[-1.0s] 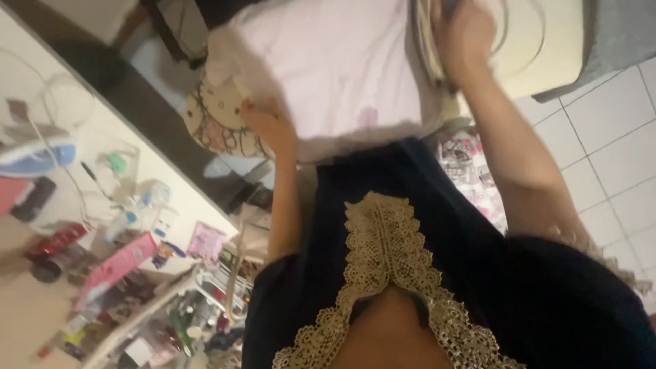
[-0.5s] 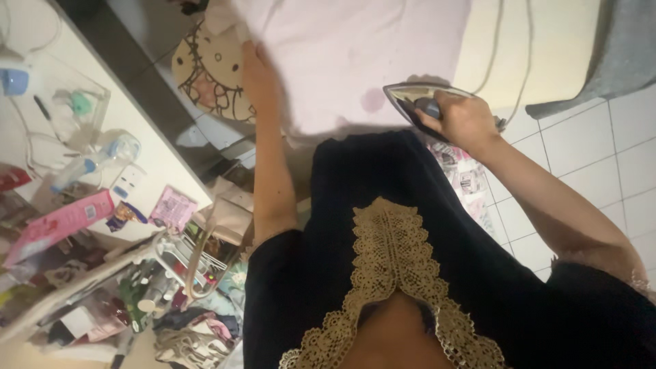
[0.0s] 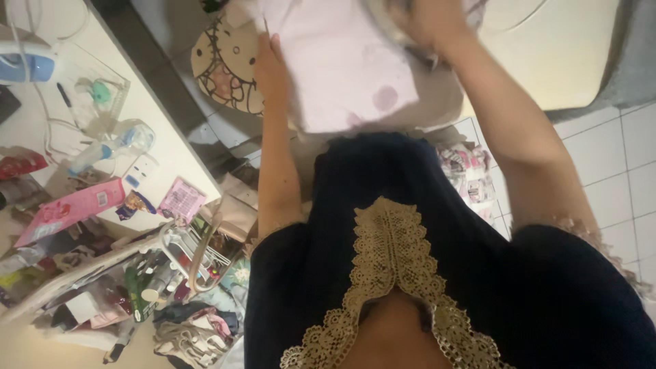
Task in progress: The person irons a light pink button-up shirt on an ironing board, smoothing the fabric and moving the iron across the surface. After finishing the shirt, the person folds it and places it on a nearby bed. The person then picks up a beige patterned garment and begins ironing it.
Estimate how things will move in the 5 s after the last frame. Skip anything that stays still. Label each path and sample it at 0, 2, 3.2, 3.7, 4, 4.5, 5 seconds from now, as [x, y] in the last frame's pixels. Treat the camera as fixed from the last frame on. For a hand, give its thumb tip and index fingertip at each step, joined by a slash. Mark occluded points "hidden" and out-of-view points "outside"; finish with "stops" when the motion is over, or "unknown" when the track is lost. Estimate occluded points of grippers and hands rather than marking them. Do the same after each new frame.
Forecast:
dark clothes iron: hidden [585, 55] [549, 27] [403, 44] [451, 19] [450, 67] [461, 58]
light pink button-up shirt: [343, 64] [384, 29] [349, 19] [356, 10] [362, 11] [376, 15] [387, 25]
left hand: [274, 37]/[271, 37] outside [420, 56]/[434, 47] outside unknown

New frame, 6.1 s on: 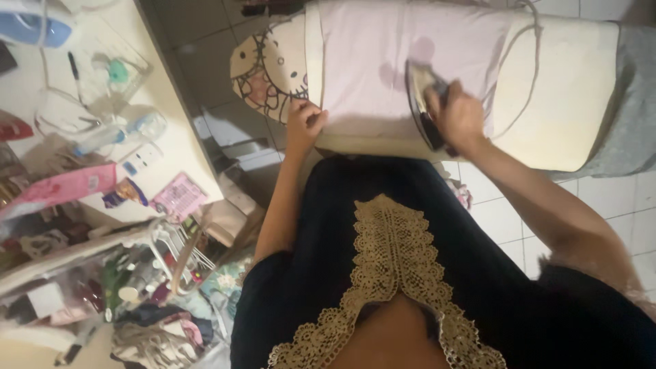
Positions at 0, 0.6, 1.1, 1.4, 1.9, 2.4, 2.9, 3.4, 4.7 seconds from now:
dark clothes iron: [428, 106] [397, 115] [387, 57] [371, 123] [347, 101] [342, 58] [356, 117] [371, 104] [391, 120]
light pink button-up shirt: [400, 67] [393, 59] [340, 67] [371, 66] [378, 63] [394, 72] [407, 85] [407, 85] [389, 81]
left hand: [325, 114]/[318, 115] [323, 118]/[316, 118] [320, 112]/[313, 114] [320, 111]/[312, 113] [320, 115]/[311, 115] [307, 122]/[301, 122] [261, 125]/[257, 128] [286, 108]/[289, 105] [315, 117]/[310, 123]
right hand: [429, 93]/[449, 96] [396, 93]/[414, 101] [387, 32]/[403, 40] [370, 107]/[388, 111] [344, 81]/[363, 82] [332, 23]/[352, 31] [334, 119]/[350, 111] [352, 113]/[369, 99] [376, 136]/[391, 117]

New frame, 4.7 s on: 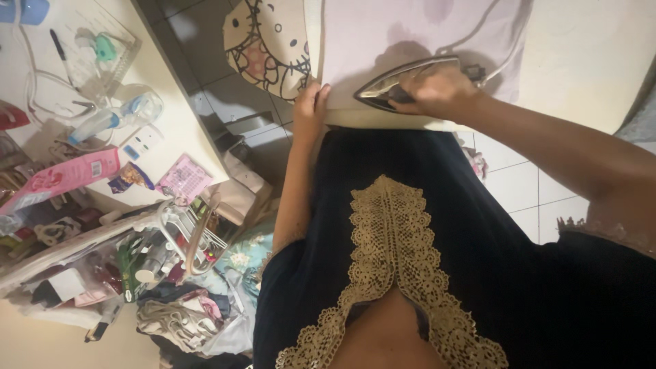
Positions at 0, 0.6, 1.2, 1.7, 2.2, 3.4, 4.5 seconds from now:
dark clothes iron: [412, 88] [504, 65] [435, 52] [394, 26] outside hidden outside
light pink button-up shirt: [420, 39] [426, 43] [431, 8] [470, 37] [435, 28] [423, 30] [415, 42]
left hand: [327, 87]/[322, 94] [328, 86]/[325, 90] [330, 89]/[326, 93] [331, 85]/[327, 96] [332, 85]/[326, 93] [328, 32]/[317, 25] outside
right hand: [395, 107]/[412, 85] [486, 71]/[508, 55] [412, 60]/[431, 42] [372, 31]/[392, 9] [490, 3]/outside unknown

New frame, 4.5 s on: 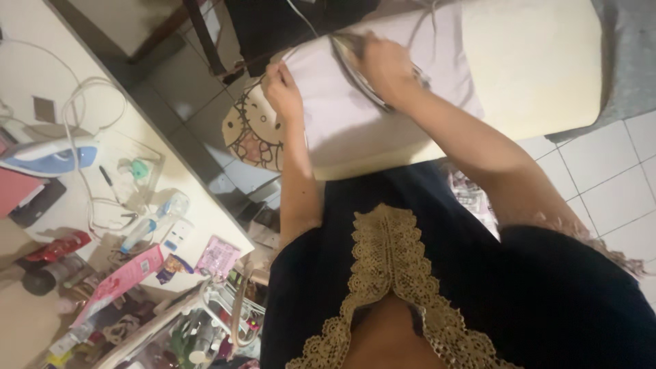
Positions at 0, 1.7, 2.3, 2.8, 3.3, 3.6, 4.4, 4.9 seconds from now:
dark clothes iron: [369, 70] [527, 53] [527, 53] [528, 68] [357, 104] [349, 93] [349, 148] [341, 136]
light pink button-up shirt: [374, 103] [405, 36] [378, 90] [382, 84] [357, 85] [340, 99] [355, 97] [362, 89]
right hand: [356, 47]/[376, 39] outside [559, 33]/[567, 24] [528, 28]/[552, 29] [360, 87]/[382, 82] [357, 71]/[377, 76] [348, 139]/[366, 137] [326, 135]/[345, 133]

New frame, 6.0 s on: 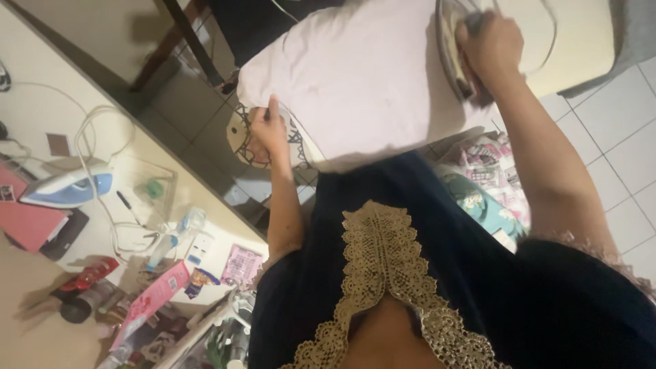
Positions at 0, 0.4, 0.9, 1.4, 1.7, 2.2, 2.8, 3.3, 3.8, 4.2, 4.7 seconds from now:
dark clothes iron: [466, 49] [522, 46] [549, 34] [549, 34] [530, 29] [387, 149] [369, 148] [406, 149] [513, 126] [523, 107] [523, 107]
light pink button-up shirt: [364, 82] [363, 79] [370, 85] [363, 115] [358, 118] [351, 121] [348, 124] [363, 121] [403, 111] [349, 131] [374, 197]
left hand: [273, 101]/[278, 107] [287, 95]/[282, 102] [283, 112]/[299, 103] [278, 180]/[254, 190] [291, 126]/[281, 122] [292, 121]/[290, 123] [286, 125]/[284, 128] [310, 96]/[307, 88] [418, 61]/[413, 50] [452, 127]/[452, 125] [361, 325]/[353, 321]
right hand: [459, 27]/[482, 33] [519, 17]/[546, 21] [453, 40]/[454, 49] [542, 60]/[557, 42] [534, 13]/[554, 1] [392, 135]/[399, 126] [370, 130]/[392, 120] [412, 115]/[436, 113] [518, 89]/[547, 88] [504, 19]/outside [310, 169]/[288, 153]

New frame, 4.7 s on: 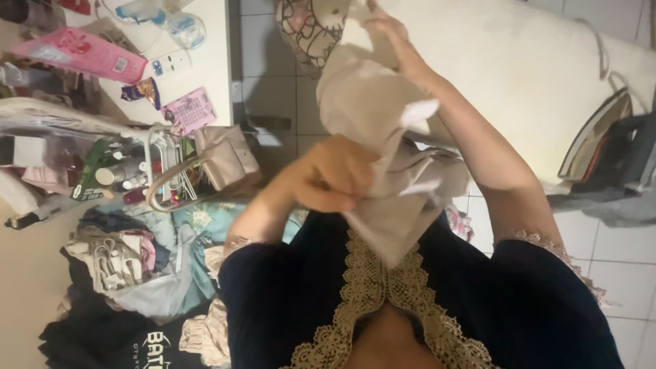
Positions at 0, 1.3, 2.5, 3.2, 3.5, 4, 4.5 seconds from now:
light pink button-up shirt: [384, 144] hidden [484, 99] stops
clear spray bottle with blue nozzle: [164, 21] [164, 21] [164, 21] [423, 127] [425, 139] [493, 136] [457, 169]
right hand: [367, 66]/[364, 32] [618, 61]/[649, 50] [513, 170]/[530, 164] [490, 206]/[505, 211] [481, 209]/[493, 214] [479, 211]/[493, 213] [481, 222]/[493, 227]

